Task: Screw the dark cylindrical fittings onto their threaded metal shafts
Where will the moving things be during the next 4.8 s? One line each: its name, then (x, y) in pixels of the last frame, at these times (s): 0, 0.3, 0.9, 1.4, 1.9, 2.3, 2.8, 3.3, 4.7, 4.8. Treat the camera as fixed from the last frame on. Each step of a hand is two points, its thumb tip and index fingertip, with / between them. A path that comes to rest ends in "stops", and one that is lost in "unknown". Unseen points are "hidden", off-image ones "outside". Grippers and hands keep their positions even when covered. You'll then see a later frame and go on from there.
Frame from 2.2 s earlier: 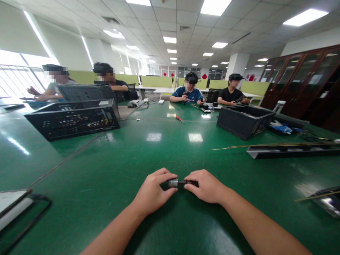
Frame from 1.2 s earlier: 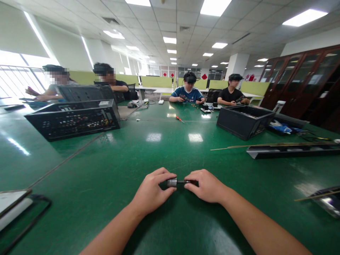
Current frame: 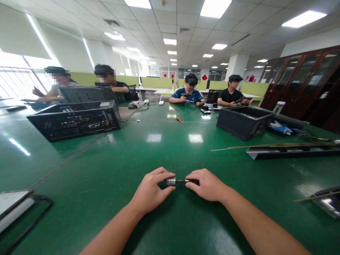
black and silver cylinder with threaded shaft: (171, 182) (171, 181) (170, 180) (170, 180) (168, 179) (161, 172) (101, 188) (94, 205) hidden hidden
dark cylindrical fitting: (193, 182) (192, 181) (193, 180) (194, 179) (194, 180) (195, 176) (192, 178) (190, 179) (199, 170) (199, 170)
left hand: (172, 186)/(177, 177) (172, 186)/(176, 177) (171, 185)/(176, 176) (171, 185)/(175, 176) (170, 183)/(173, 174) (167, 176)/(165, 169) (108, 188)/(110, 181) (113, 203)/(109, 180) unknown
right hand: (186, 184)/(184, 185) (186, 184)/(184, 185) (187, 183)/(185, 184) (187, 183)/(186, 183) (188, 183)/(187, 183) (190, 178)/(188, 178) (187, 180)/(185, 179) (183, 183)/(181, 182) (190, 175)/(191, 171) (190, 175)/(191, 171)

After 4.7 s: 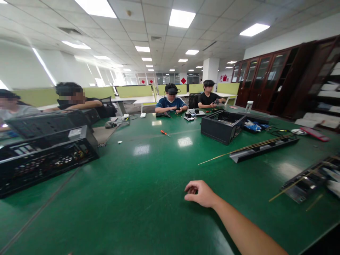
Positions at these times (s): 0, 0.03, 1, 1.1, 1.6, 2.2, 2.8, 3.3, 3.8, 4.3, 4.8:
black and silver cylinder with threaded shaft: hidden hidden hidden (169, 209) (177, 206) (177, 202) (177, 201) (176, 201) (176, 202) (175, 203) (167, 219)
dark cylindrical fitting: (193, 191) (193, 191) (194, 194) (194, 196) (189, 202) (190, 199) (190, 198) (190, 198) (190, 198) (190, 199) (184, 212)
right hand: (185, 199)/(185, 193) (185, 199)/(185, 194) (186, 205)/(183, 195) (186, 210)/(182, 196) (184, 211)/(183, 208) (183, 203)/(182, 206) (184, 203)/(182, 205) (184, 203)/(183, 205) (184, 203)/(182, 204) (184, 203)/(182, 205) (178, 217)/(177, 221)

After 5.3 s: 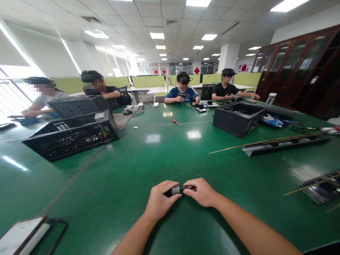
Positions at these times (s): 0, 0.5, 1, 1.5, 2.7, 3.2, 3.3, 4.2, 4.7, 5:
dark cylindrical fitting: (190, 188) (192, 188) (192, 188) (193, 189) (196, 188) stops
right hand: (184, 191)/(182, 192) (186, 193)/(184, 194) (186, 192)/(185, 195) (187, 192)/(186, 194) (189, 191)/(188, 193) stops

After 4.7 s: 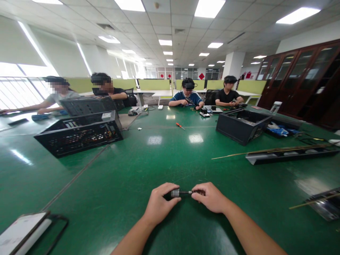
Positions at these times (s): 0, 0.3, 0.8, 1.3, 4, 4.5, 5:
black and silver cylinder with threaded shaft: (175, 193) (175, 193) (175, 193) (172, 191) hidden hidden (156, 207)
right hand: (192, 195)/(192, 199) (192, 195)/(192, 199) (193, 196)/(192, 199) (197, 196)/(194, 197) (200, 203)/(193, 193) (200, 204)/(192, 193) (197, 207)/(189, 192)

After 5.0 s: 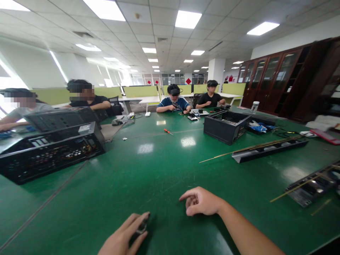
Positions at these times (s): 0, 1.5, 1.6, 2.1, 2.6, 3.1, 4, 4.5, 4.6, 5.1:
black and silver cylinder with threaded shaft: (142, 227) (173, 210) stops
left hand: (143, 232)/(150, 217) (175, 216)/(175, 206) stops
right hand: (187, 219)/(179, 203) (182, 210)/(180, 213) (182, 210)/(180, 213) (182, 209)/(180, 213) (182, 210)/(181, 212) (183, 210)/(181, 212) stops

